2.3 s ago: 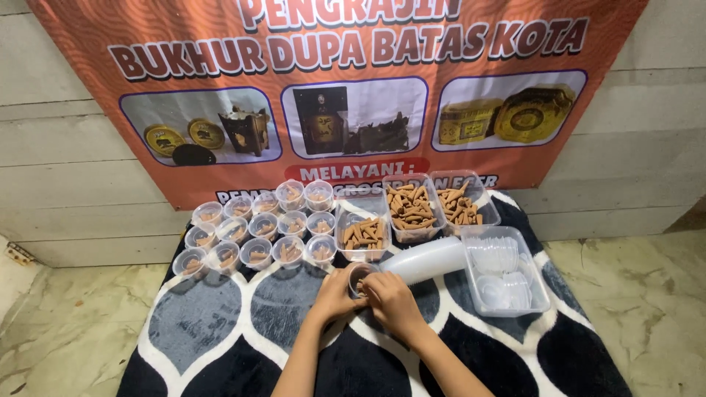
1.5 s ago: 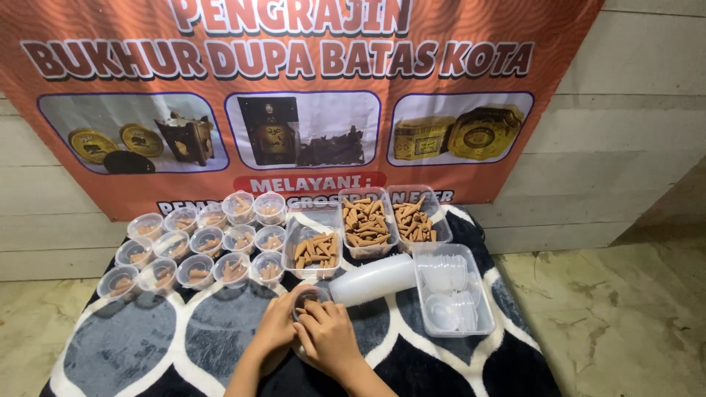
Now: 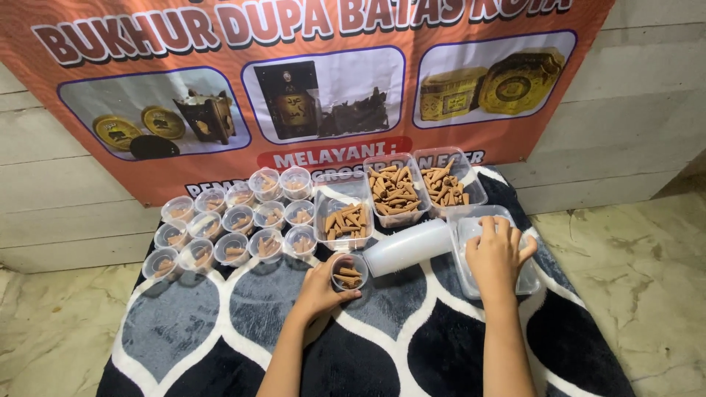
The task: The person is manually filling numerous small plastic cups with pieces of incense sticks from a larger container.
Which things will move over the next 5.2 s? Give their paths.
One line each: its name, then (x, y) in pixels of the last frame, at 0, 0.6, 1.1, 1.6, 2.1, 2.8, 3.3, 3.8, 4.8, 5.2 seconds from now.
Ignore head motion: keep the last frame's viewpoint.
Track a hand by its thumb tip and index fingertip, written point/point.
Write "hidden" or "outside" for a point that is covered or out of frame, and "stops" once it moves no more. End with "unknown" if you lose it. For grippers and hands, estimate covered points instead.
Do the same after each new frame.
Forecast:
small clear plastic cup of incense cones: (349, 273) (349, 274) (349, 275) (352, 277) (353, 278) (355, 278) (359, 283) (360, 283) (369, 272) (367, 282)
round clear plastic lid: hidden (479, 232) (351, 270) (352, 273) (353, 275) (355, 274) (358, 278) (359, 279) (369, 268) (367, 278)
left hand: (361, 297)/(350, 257) (360, 298)/(350, 258) (362, 300)/(355, 251) (344, 266)/(358, 254) (343, 260)/(353, 259) (343, 259)/(356, 254) (357, 263)/(365, 256) (360, 264)/(367, 259) (355, 266)/(358, 253) (360, 271)/(368, 257)
right hand: (480, 242)/(483, 229) (472, 217)/(471, 220) (366, 260)/(368, 261) (363, 267)/(369, 253) (369, 268)/(363, 256) (368, 266)/(359, 255) (360, 264)/(356, 259) (362, 258)/(357, 261) (386, 256)/(375, 245) (368, 261)/(372, 263)

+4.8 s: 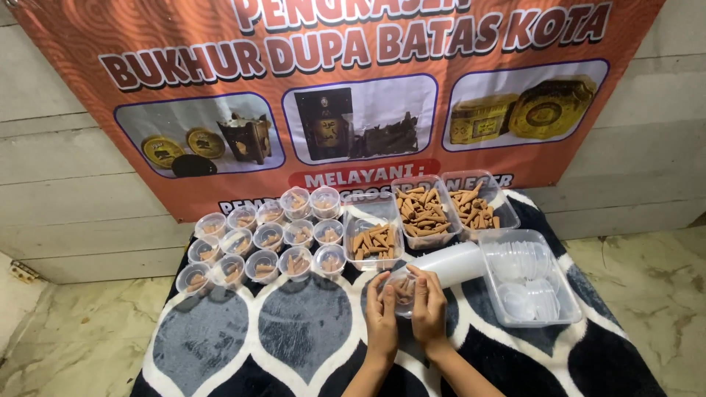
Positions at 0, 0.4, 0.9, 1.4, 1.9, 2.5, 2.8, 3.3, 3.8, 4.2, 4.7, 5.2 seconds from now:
small clear plastic cup of incense cones: (403, 294) (401, 304) (396, 301) (396, 300) (400, 288) (392, 299) (390, 298) (390, 300) (392, 290) (389, 300) (391, 301) (402, 293)
round clear plastic lid: (403, 290) (401, 300) (395, 297) (395, 295) (400, 285) (392, 296) (390, 295) (390, 296) (392, 286) (389, 297) (391, 298) (402, 289)
right hand: (421, 279)/(408, 267) (403, 283)/(405, 284) (401, 285)/(394, 286) (403, 285)/(392, 279) (422, 273)/(401, 263) (395, 286)/(390, 274) (395, 285)/(386, 275) (399, 287)/(385, 275) (408, 289)/(401, 273) (392, 294)/(399, 278) (392, 292)/(391, 281) (406, 285)/(409, 274)

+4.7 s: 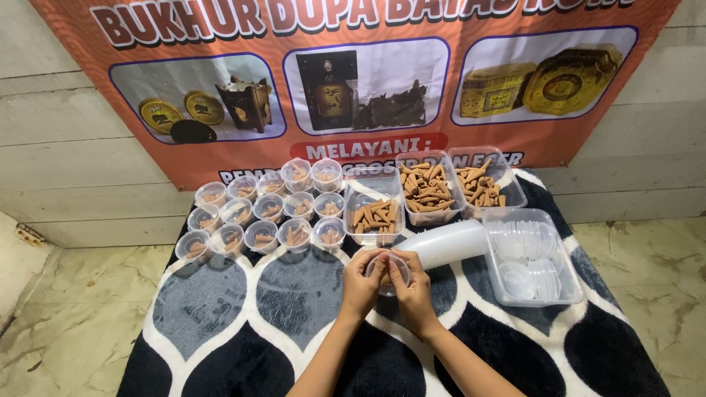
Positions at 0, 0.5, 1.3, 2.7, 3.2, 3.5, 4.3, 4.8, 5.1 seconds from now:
small clear plastic cup of incense cones: (387, 275) (399, 267) (391, 273) (386, 276) (391, 276) (391, 274) (384, 268) (392, 270) (394, 269)
round clear plastic lid: (387, 271) (399, 263) (391, 270) (386, 274) (391, 272) (391, 270) (384, 265) (392, 267) (394, 265)
left hand: (388, 255)/(390, 254) (394, 265)/(387, 249) (389, 263)/(390, 248) (388, 263)/(389, 250) (393, 261)/(381, 246) (393, 262)/(375, 244) (384, 258)/(384, 249) (394, 257)/(390, 246) (394, 259)/(390, 246)
right hand: (389, 265)/(388, 255) (403, 259)/(407, 248) (401, 266)/(396, 252) (388, 265)/(394, 253) (395, 262)/(388, 255) (403, 261)/(391, 251) (393, 261)/(398, 258) (397, 254)/(391, 246) (401, 259)/(396, 248)

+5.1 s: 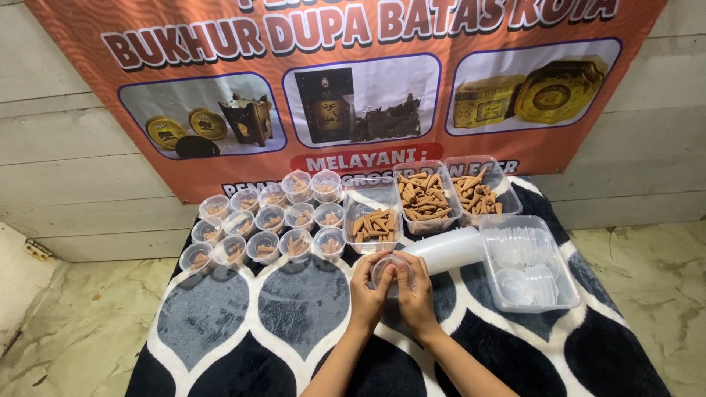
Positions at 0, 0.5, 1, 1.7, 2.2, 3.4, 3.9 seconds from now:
left hand: (392, 266)/(389, 254) (374, 263)/(378, 252) (386, 266)/(387, 257) (395, 273)/(387, 254) (376, 265)/(380, 252) (394, 272)/(384, 256) (377, 265)/(381, 254)
right hand: (400, 266)/(395, 255) (400, 263)/(399, 254) (392, 268)/(390, 259) (409, 262)/(403, 254) (401, 265)/(399, 255) (415, 260)/(411, 253) (390, 272)/(396, 257)

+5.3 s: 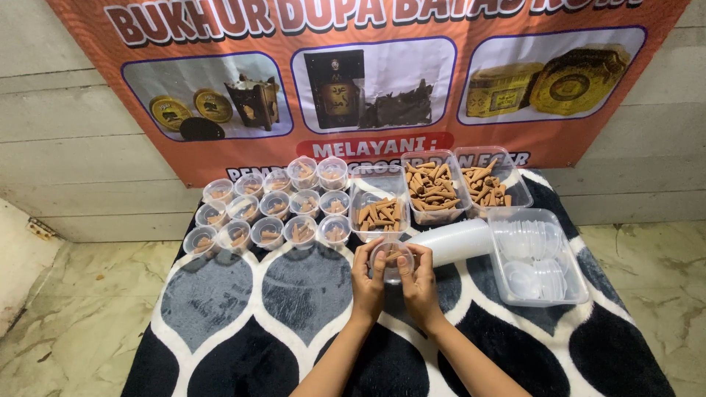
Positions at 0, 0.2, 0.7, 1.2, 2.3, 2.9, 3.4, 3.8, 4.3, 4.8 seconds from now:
small clear plastic cup of incense cones: (392, 262) (393, 267) (394, 268) (401, 260) (394, 269) (384, 266) (396, 272) (415, 258) (393, 268) (396, 267)
round clear plastic lid: (392, 259) (393, 264) (394, 265) (401, 257) (394, 267) (384, 262) (396, 268) (416, 255) (393, 265) (397, 264)
left hand: (382, 254)/(384, 240) (384, 256)/(387, 242) (391, 256)/(391, 243) (397, 258)/(389, 235) (393, 257)/(390, 245) (379, 254)/(380, 246) (395, 260)/(393, 251) (410, 264)/(397, 244) (385, 255)/(386, 248) (389, 257)/(384, 242)
right hand: (401, 260)/(405, 249) (392, 267)/(403, 249) (395, 262)/(395, 247) (400, 256)/(407, 240) (398, 261)/(397, 248) (400, 261)/(402, 258) (397, 262)/(392, 248) (426, 248)/(421, 231) (396, 262)/(398, 246) (399, 262)/(403, 246)

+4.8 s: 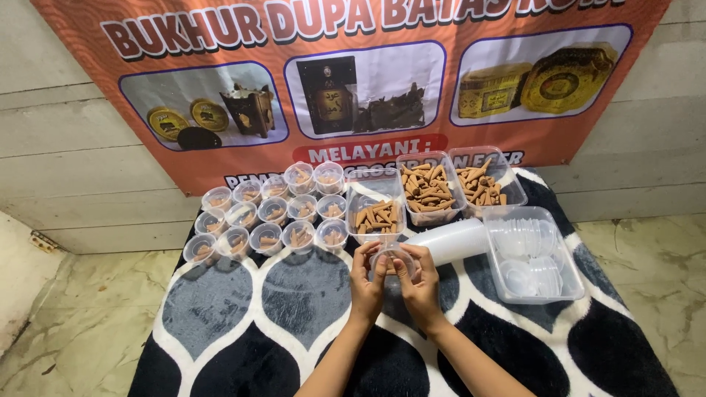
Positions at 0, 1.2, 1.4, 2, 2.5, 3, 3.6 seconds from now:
small clear plastic cup of incense cones: (393, 268) (388, 269) (399, 259) (382, 264) (384, 264) (372, 262) (279, 222)
round clear plastic lid: (393, 265) (388, 266) (399, 256) (382, 261) (384, 260) (372, 258) (279, 219)
left hand: (385, 258)/(380, 244) (384, 256)/(386, 244) (394, 262)/(386, 239) (374, 258)/(370, 237) (379, 255)/(376, 240) (364, 255)/(362, 253) (275, 233)/(271, 228)
right hand: (395, 262)/(399, 247) (390, 263)/(392, 248) (403, 254)/(407, 244) (390, 263)/(397, 256) (387, 264)/(392, 246) (374, 282)/(388, 252) (291, 243)/(300, 219)

